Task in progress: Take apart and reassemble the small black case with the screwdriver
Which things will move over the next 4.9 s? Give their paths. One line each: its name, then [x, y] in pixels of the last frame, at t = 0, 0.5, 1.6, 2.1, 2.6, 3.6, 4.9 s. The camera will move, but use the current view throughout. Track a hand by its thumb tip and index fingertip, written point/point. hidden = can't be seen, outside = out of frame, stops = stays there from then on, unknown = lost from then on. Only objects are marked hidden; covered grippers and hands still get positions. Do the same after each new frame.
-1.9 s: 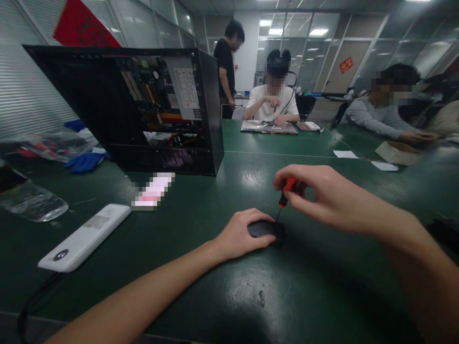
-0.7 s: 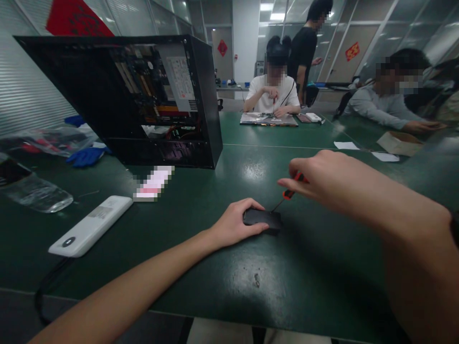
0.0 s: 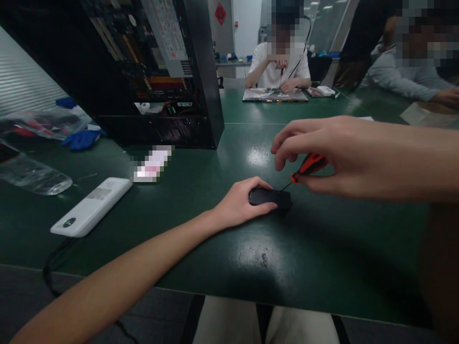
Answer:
orange and black screwdriver: [300, 174] [303, 160] [299, 156] [287, 166] [288, 175] [285, 186] [282, 179]
left hand: [277, 207]/[272, 192] [275, 207]/[271, 192] [273, 207]/[271, 191] [267, 207]/[270, 192] stops
right hand: [295, 172]/[282, 168] [288, 168]/[288, 162] [296, 159]/[291, 160] [283, 171]/[284, 174] [293, 176]/[290, 183] [287, 188]/[279, 190] [285, 178]/[281, 187]

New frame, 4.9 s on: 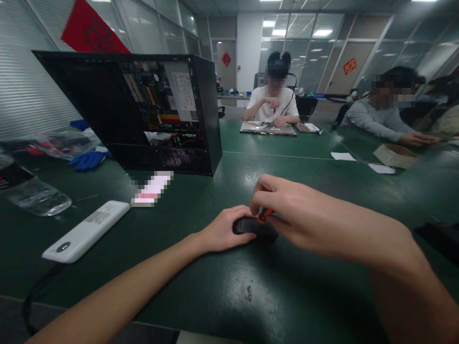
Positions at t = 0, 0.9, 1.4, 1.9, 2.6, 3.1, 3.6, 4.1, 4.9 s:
orange and black screwdriver: [264, 216] [269, 217] [274, 209] [274, 191] [261, 212] [293, 193] [318, 215] [314, 214] [315, 229]
left hand: [256, 238]/[258, 223] [256, 237]/[260, 221] [257, 238]/[260, 221] [256, 239]/[258, 220] [254, 238]/[256, 204] [254, 238]/[258, 202] [255, 237]/[260, 219] stops
right hand: [267, 215]/[264, 223] [272, 216]/[269, 219] [267, 212]/[272, 211] [277, 190]/[279, 194] [264, 210]/[267, 214] [298, 189]/[303, 189] [323, 197]/[334, 202] [321, 197]/[332, 202] [310, 235]/[322, 231]

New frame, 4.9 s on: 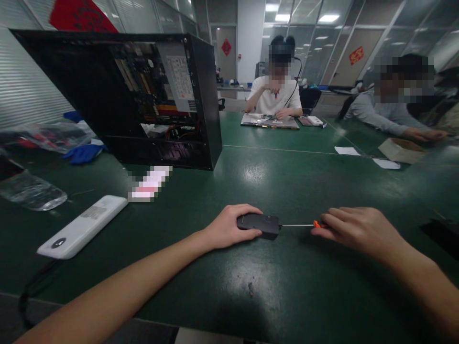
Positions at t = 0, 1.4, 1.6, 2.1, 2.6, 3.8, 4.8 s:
orange and black screwdriver: [318, 226] [302, 228] [301, 228] [299, 228] [300, 229] [302, 224] [292, 223]
flat black case lid: [259, 222] [260, 223] [260, 223] [259, 221] [256, 220] [248, 183] [238, 203]
left hand: [262, 234]/[264, 218] [261, 235]/[264, 217] [261, 236]/[264, 217] [262, 235]/[264, 216] [249, 230]/[253, 214] [241, 196]/[243, 199] [230, 195]/[228, 198]
right hand: [313, 232]/[325, 228] [295, 234]/[300, 235] [294, 235]/[299, 235] [291, 235]/[299, 235] [294, 235]/[298, 236] [296, 231]/[299, 231] [260, 232]/[258, 214]

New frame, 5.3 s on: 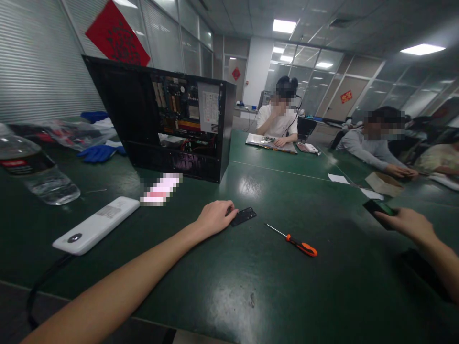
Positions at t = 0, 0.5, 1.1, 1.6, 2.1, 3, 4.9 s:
small black case with circuit board: [380, 211] [381, 220] [385, 224] stops
flat black case lid: [244, 216] [244, 216] [241, 214] [371, 194] [385, 213] [381, 215] [389, 220]
left hand: [237, 211]/[232, 214] [237, 207]/[232, 213] [231, 197]/[227, 206] [236, 205]/[232, 211] [238, 210]/[232, 215] [238, 212]/[233, 217] [240, 215]/[235, 219]
right hand: [373, 209]/[383, 213] [367, 206]/[373, 207] [243, 222]/[241, 211] [356, 195]/[368, 197] [378, 212]/[391, 216] [382, 213]/[386, 216] unknown

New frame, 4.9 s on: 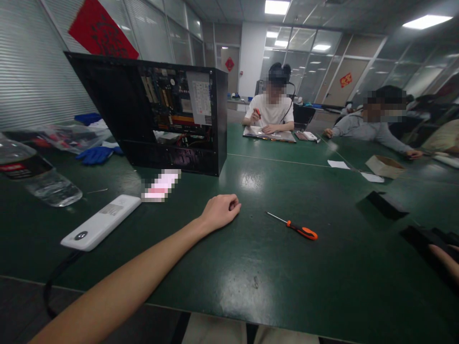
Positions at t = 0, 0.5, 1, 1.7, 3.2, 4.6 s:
orange and black screwdriver: [293, 226] [293, 226] [293, 226] [293, 226] [309, 209] [292, 209]
small black case: [426, 245] hidden hidden [259, 235] [260, 227] [269, 235]
left hand: [239, 205]/[235, 210] [240, 206]/[236, 210] [246, 207]/[244, 199] [257, 249]/[264, 229] [265, 240]/[269, 224] [274, 248]/[281, 231]

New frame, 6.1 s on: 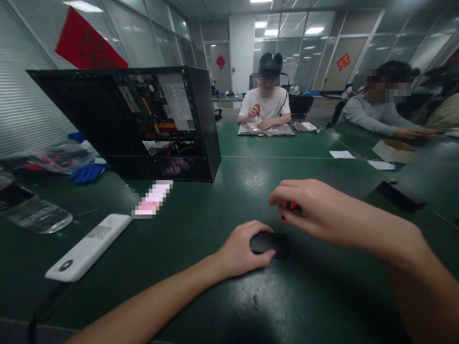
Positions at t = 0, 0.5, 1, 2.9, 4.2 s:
orange and black screwdriver: [285, 212] [284, 212] [276, 219] [282, 187] hidden
left hand: [274, 254]/[274, 235] [270, 250]/[272, 230] [210, 163]/[223, 162] [232, 177]/[248, 174] [230, 205]/[230, 204]
right hand: [283, 214]/[278, 213] [286, 215]/[270, 208] [266, 231]/[255, 232] [271, 191]/[280, 210] unknown

